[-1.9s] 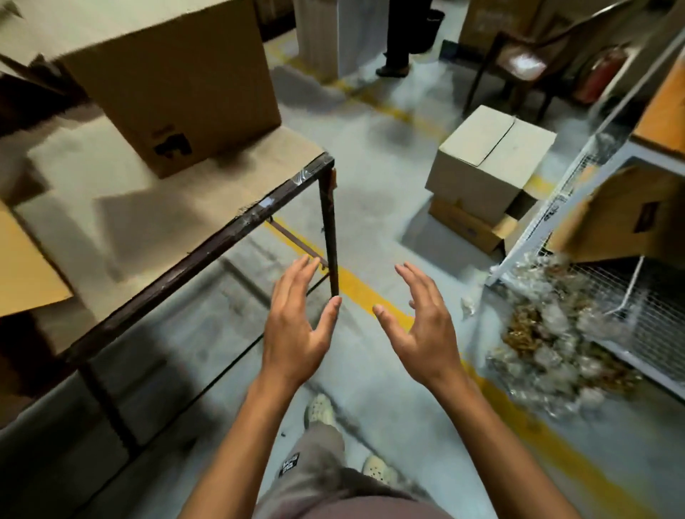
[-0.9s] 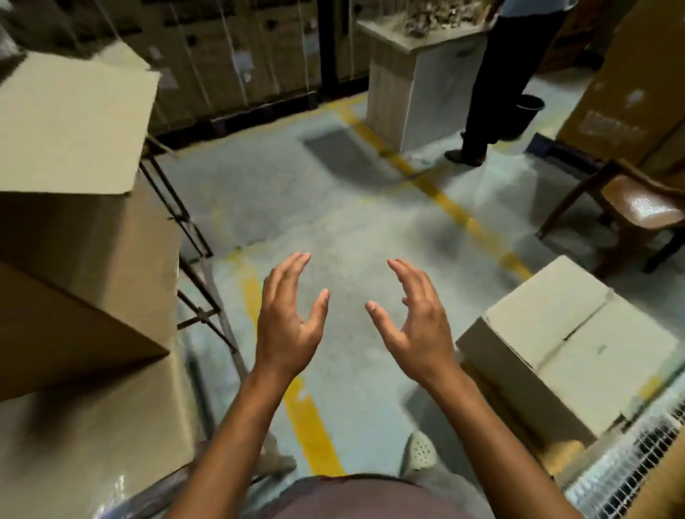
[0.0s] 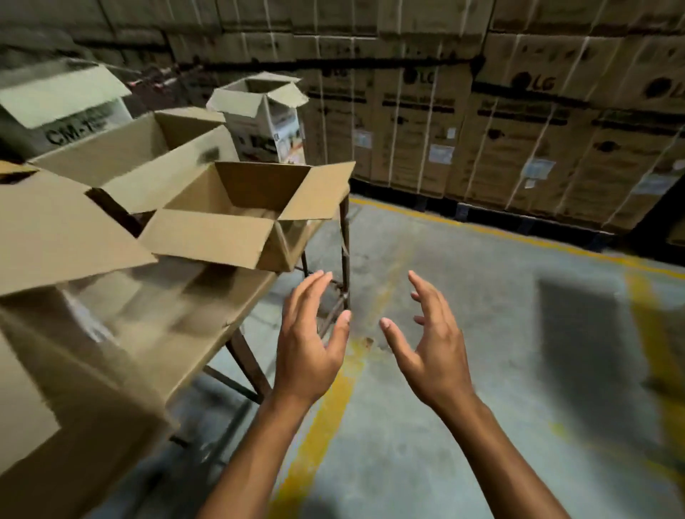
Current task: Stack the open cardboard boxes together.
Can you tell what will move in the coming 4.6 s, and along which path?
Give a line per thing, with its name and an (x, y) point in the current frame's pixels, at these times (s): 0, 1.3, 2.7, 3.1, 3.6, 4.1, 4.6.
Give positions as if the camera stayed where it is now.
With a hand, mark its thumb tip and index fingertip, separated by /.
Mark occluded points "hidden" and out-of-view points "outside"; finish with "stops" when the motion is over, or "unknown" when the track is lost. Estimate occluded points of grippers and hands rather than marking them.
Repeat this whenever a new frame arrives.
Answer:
large plain brown cardboard box: (139, 163) (139, 163) (139, 163) (168, 172) (168, 169) (177, 152) (206, 134)
left hand: (343, 307)/(329, 275) (379, 111)/(364, 105) (203, 99)/(194, 101) (197, 134)/(197, 143) (215, 135)/(221, 146) (249, 126)/(248, 133) (276, 112)/(278, 114)
right hand: (385, 318)/(409, 273) (390, 111)/(383, 98) (194, 80)/(176, 76) (149, 116)/(129, 112) (156, 123)/(136, 118) (181, 117)/(179, 125) (214, 112)/(212, 119)

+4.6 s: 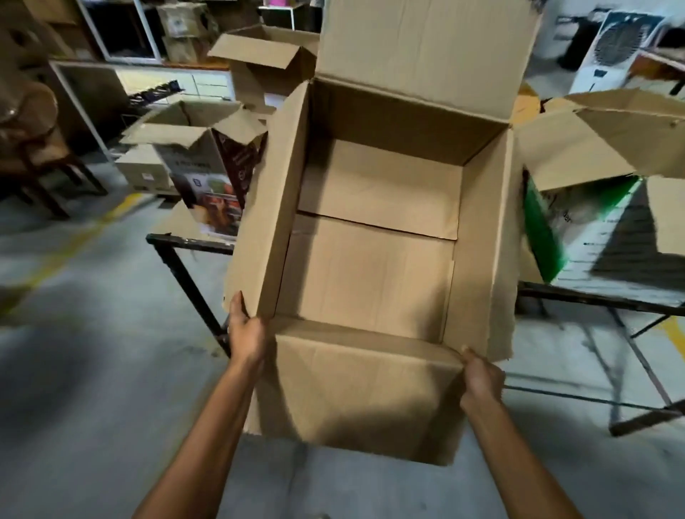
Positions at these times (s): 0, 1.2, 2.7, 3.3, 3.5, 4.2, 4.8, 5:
large plain brown cardboard box: (377, 246) (59, 463) (2, 202) (71, 126) (102, 115) (188, 70) (255, 60) (280, 59)
left hand: (264, 311)/(252, 291) outside outside outside/(1, 130) (38, 115)/(40, 113) (145, 67)/(147, 66) (221, 57)/(222, 54) (247, 56)/(250, 54)
right hand: (463, 345)/(468, 351) (212, 423)/(224, 424) (80, 198)/(84, 209) (107, 126)/(110, 139) (131, 119)/(132, 127) (208, 77)/(207, 83) (267, 73)/(266, 74) (288, 74)/(289, 77)

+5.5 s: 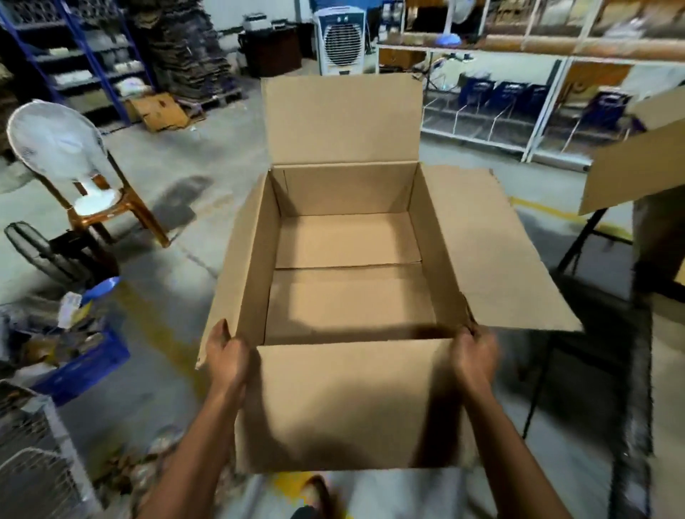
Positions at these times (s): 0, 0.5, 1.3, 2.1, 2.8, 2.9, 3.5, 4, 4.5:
large plain brown cardboard box: (348, 284) (396, 225) (554, 127) outside outside outside outside outside outside
left hand: (239, 340)/(232, 320) (305, 225)/(308, 218) (452, 107)/(454, 99) outside outside outside outside outside outside
right hand: (467, 333)/(468, 330) (459, 218)/(457, 231) (622, 105)/(616, 112) outside outside outside outside outside outside

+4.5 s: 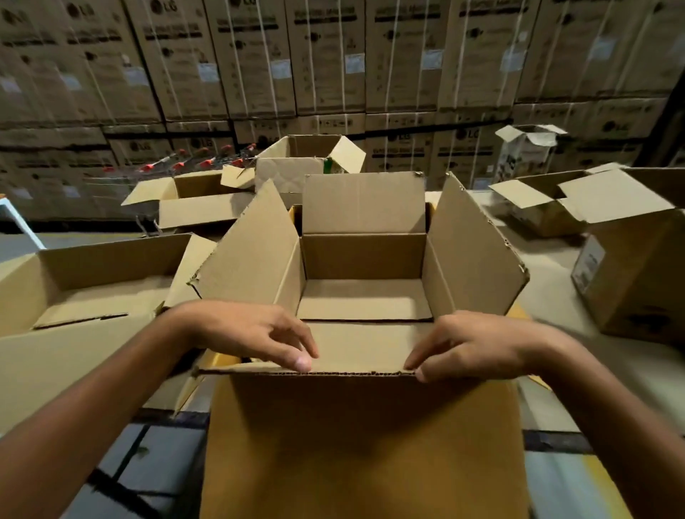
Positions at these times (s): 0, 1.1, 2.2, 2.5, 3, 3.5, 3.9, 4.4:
large plain brown cardboard box: (364, 294) (301, 217) stops
medium brown cardboard box with interlocked bottom flaps: (91, 310) (91, 310) (91, 310) (81, 311) (74, 309) (70, 319) (57, 335) (8, 350)
left hand: (312, 367)/(321, 358) (110, 414)/(109, 378) outside outside outside outside outside outside
right hand: (410, 370)/(400, 369) (185, 418)/(177, 392) (100, 309)/(109, 294) (110, 310)/(117, 310) (107, 319)/(110, 324) (101, 335)/(110, 338) (2, 357)/(23, 367) outside

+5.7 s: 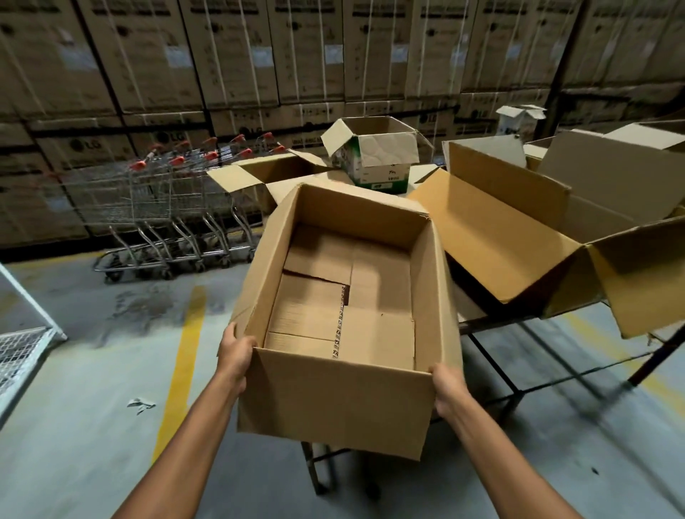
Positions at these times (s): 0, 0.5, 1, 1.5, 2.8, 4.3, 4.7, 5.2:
medium brown cardboard box with interlocked bottom flaps: (345, 305) (362, 292) (526, 200) (635, 123) (569, 172) (574, 199) (568, 203) (556, 204)
left hand: (253, 343)/(247, 324) (248, 397)/(216, 361) (385, 276)/(354, 238) (525, 141)/(485, 121) (584, 152)/(552, 160) (682, 215)/(662, 220) outside/(647, 225) (652, 223)/(619, 230)
right hand: (425, 366)/(431, 368) (505, 387)/(543, 357) outside outside outside outside outside/(671, 223) outside

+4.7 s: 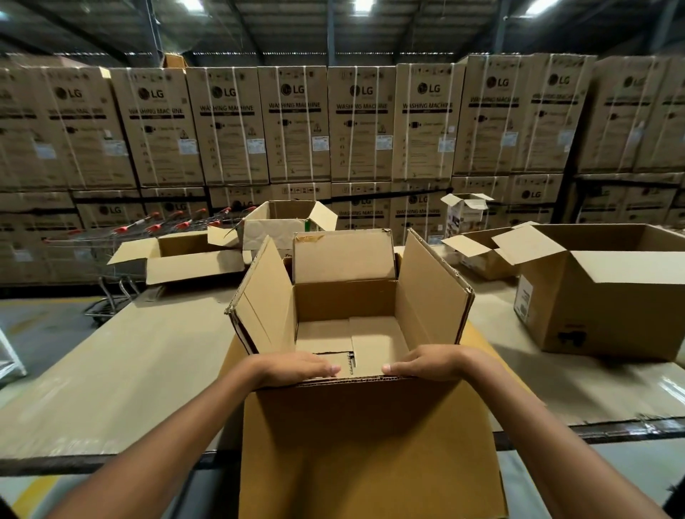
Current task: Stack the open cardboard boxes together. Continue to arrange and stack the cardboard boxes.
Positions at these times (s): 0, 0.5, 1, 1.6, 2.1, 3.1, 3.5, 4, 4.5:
left hand: (347, 367)/(339, 370) (337, 369)/(333, 368) (301, 382)/(303, 341) outside outside outside outside (69, 240)/(77, 232) (128, 225)/(136, 220)
right hand: (380, 366)/(393, 372) (379, 362)/(412, 383) (317, 385)/(336, 354) outside outside outside outside (68, 251)/(84, 244) (134, 239)/(144, 235)

